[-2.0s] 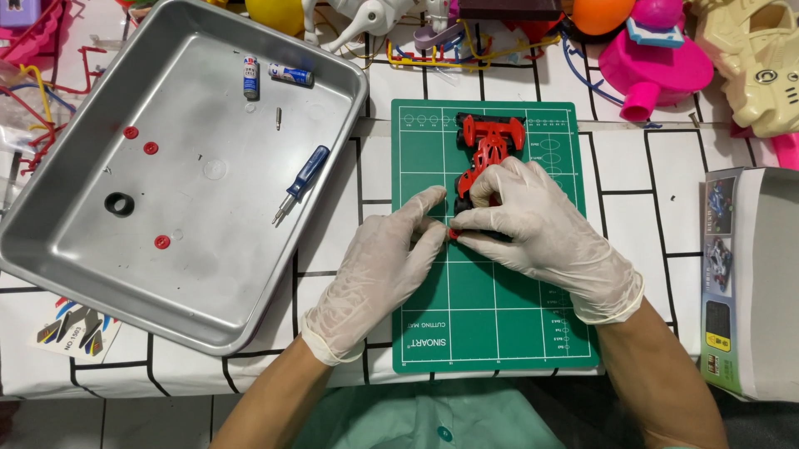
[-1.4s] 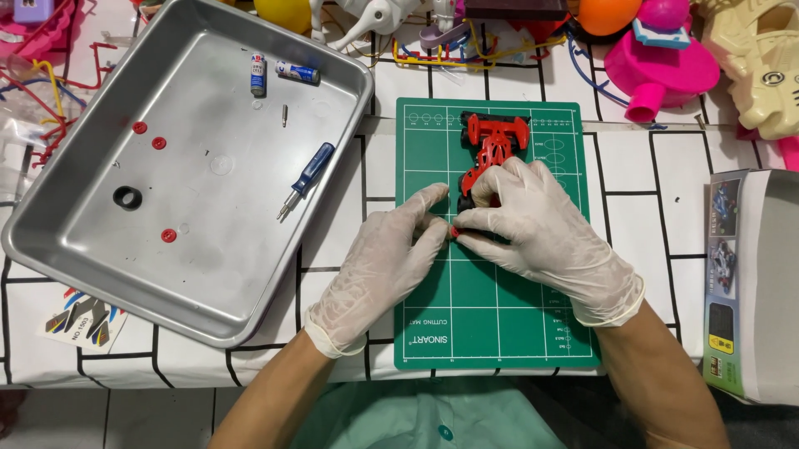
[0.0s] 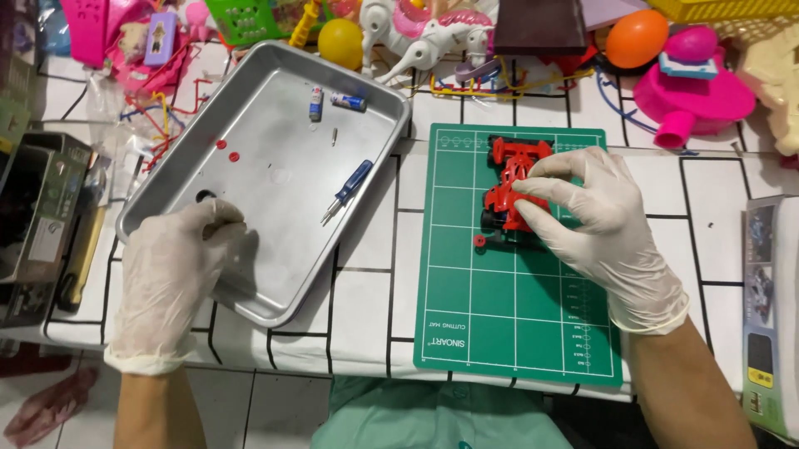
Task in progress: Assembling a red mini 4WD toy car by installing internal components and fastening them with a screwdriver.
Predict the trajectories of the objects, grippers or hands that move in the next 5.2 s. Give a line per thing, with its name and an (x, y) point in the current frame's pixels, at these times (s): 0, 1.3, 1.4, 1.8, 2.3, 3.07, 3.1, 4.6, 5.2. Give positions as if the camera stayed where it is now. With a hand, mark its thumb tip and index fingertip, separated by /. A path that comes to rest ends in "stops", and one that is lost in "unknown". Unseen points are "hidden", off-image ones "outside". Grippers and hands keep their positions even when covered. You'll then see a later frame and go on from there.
small red roller: hidden (525, 198) (525, 198) (516, 195) (501, 162) (485, 127) (487, 126) (488, 141) (487, 141)
left hand: (247, 235)/(240, 223) (520, 211)/(527, 187) (519, 208)/(529, 182) (514, 205)/(519, 179) (468, 177)/(476, 146) (451, 140)/(461, 129) (451, 140)/(461, 128) (446, 124)/(470, 125) (443, 125)/(468, 127)
right hand: (514, 198)/(517, 185) (526, 206)/(523, 197) (526, 205)/(525, 196) (517, 204)/(513, 193) (515, 187)/(517, 170) (492, 133)/(482, 120) (493, 132)/(483, 119) (495, 140)/(474, 138) (490, 136)/(470, 131)

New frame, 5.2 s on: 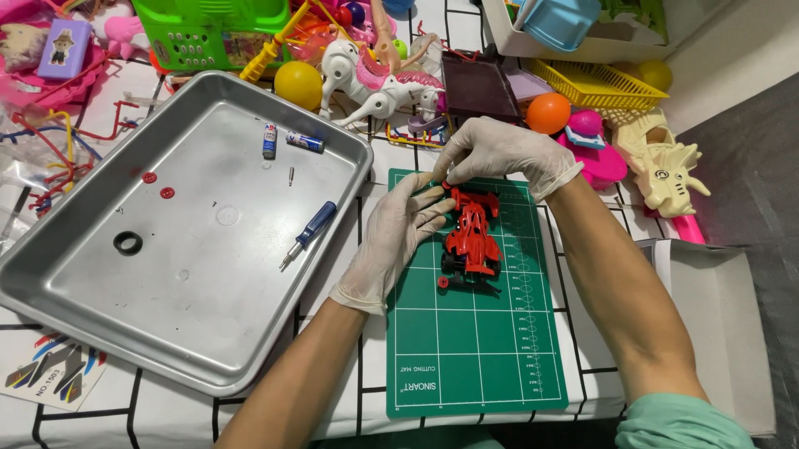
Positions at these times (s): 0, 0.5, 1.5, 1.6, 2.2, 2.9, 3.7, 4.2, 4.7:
small red roller: (167, 192) (167, 192) hidden hidden hidden (498, 216) (507, 190) (503, 193) (502, 193)
left hand: (419, 170)/(432, 172) (419, 174)/(428, 169) (166, 194)/(171, 189) (165, 190)/(172, 192) (517, 206)/(512, 188) (504, 220)/(500, 191) (495, 231)/(501, 182) (494, 234)/(494, 185) (493, 235)/(493, 185)
right hand: (450, 181)/(431, 175) (472, 173)/(459, 161) (518, 209)/(517, 200) (520, 209)/(520, 199) (542, 211)/(555, 201) (506, 218)/(511, 210) (507, 194)/(506, 182) stops

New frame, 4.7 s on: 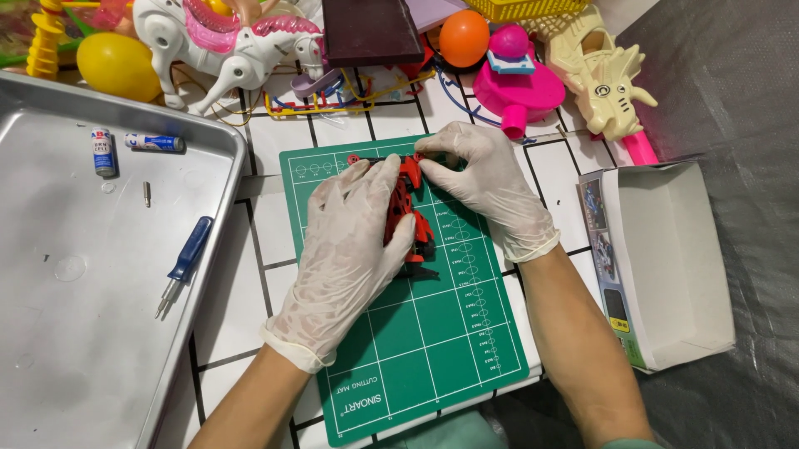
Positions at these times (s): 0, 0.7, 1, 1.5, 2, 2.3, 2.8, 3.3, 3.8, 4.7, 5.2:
small red roller: outside outside outside hidden hidden hidden (456, 229) (439, 227) (440, 236) (439, 276) (436, 274)
left hand: (410, 217)/(395, 158) (409, 219)/(394, 159) (415, 204)/(400, 146) outside outside (170, 215)/(159, 177) (446, 227)/(434, 203) (437, 228)/(429, 210) (416, 230)/(416, 198) (413, 281)/(426, 224) (413, 281)/(424, 225)
right hand: (418, 163)/(415, 148) (420, 167)/(420, 148) (430, 161)/(430, 142) (445, 162)/(442, 141) (451, 160)/(449, 139) (444, 182)/(444, 157) (453, 245)/(461, 220) (436, 233)/(441, 214) (436, 247)/(434, 225) (435, 281)/(441, 265) (435, 281)/(438, 265)

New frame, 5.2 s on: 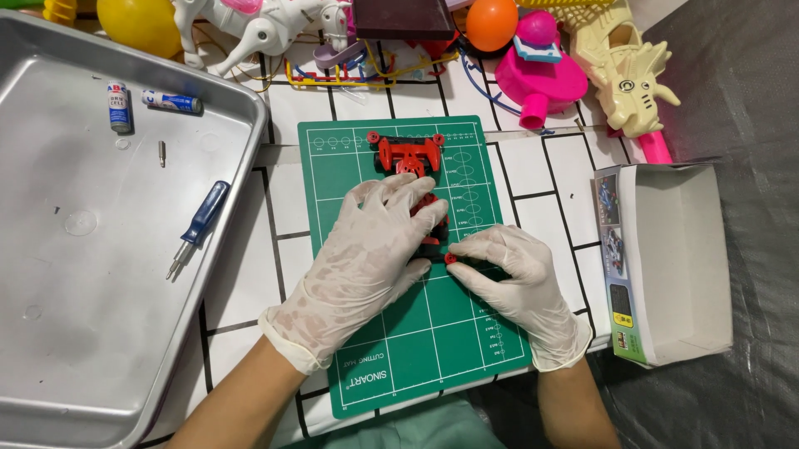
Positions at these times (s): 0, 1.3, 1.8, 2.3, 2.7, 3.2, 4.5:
blue-handled screwdriver: (198, 229) (198, 229) (198, 229) (198, 229) (198, 229) (198, 229) (472, 207)
left hand: (423, 264)/(441, 208) (423, 265)/(440, 209) (423, 265)/(440, 209) (424, 263)/(439, 210) (449, 257)/(452, 194) (186, 182)/(209, 136) (445, 237)/(462, 198)
right hand: (447, 265)/(452, 250) (443, 271)/(449, 247) (443, 274)/(451, 250) (443, 274)/(454, 251) (446, 273)/(456, 244) (462, 261)/(464, 243) (450, 223)/(442, 165)

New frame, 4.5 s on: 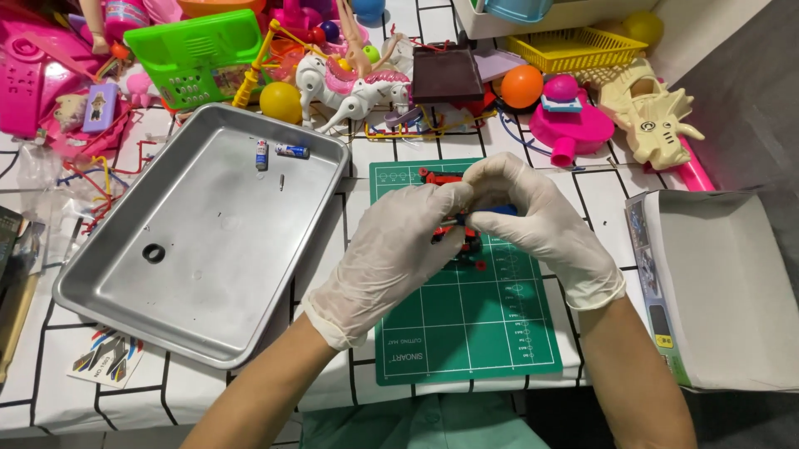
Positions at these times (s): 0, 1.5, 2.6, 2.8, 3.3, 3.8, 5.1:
blue-handled screwdriver: (487, 212) (509, 184) (484, 190) stops
tiny metal screw: (220, 215) hidden (456, 187) stops
left hand: (463, 232)/(473, 199) (369, 195)/(375, 182) (458, 191)/(453, 167) (458, 193)/(454, 169) (456, 194)/(455, 170) (455, 195)/(461, 172) (453, 191)/(458, 164)
right hand: (468, 223)/(460, 178) (501, 187)/(492, 173) (486, 191)/(479, 184) stops

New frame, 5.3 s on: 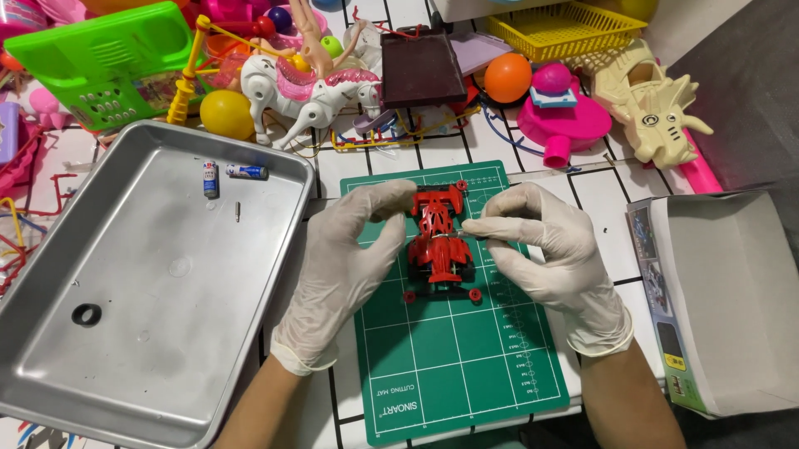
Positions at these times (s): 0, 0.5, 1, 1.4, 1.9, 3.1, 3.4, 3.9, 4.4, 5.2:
blue-handled screwdriver: (472, 233) (478, 246) (444, 263) (425, 279) (419, 282) (410, 286) (411, 285) (408, 287) (407, 288) (404, 293)
tiny metal screw: (437, 237) (428, 283) (407, 293) (396, 296) hidden (390, 298) stops
left hand: (402, 215)/(418, 191) (384, 266)/(394, 252) (392, 258)/(395, 244) (392, 252)/(395, 246) (395, 256)/(397, 245) (393, 301)/(405, 230) (392, 303)/(407, 232) stops
right hand: (485, 235)/(470, 226) (471, 263)/(471, 205) (433, 282)/(435, 224) (418, 290)/(406, 250) (412, 293)/(397, 258) (418, 287)/(396, 262) (420, 285)/(400, 259) (417, 288)/(398, 267) (417, 289)/(396, 272) (419, 297)/(395, 281)

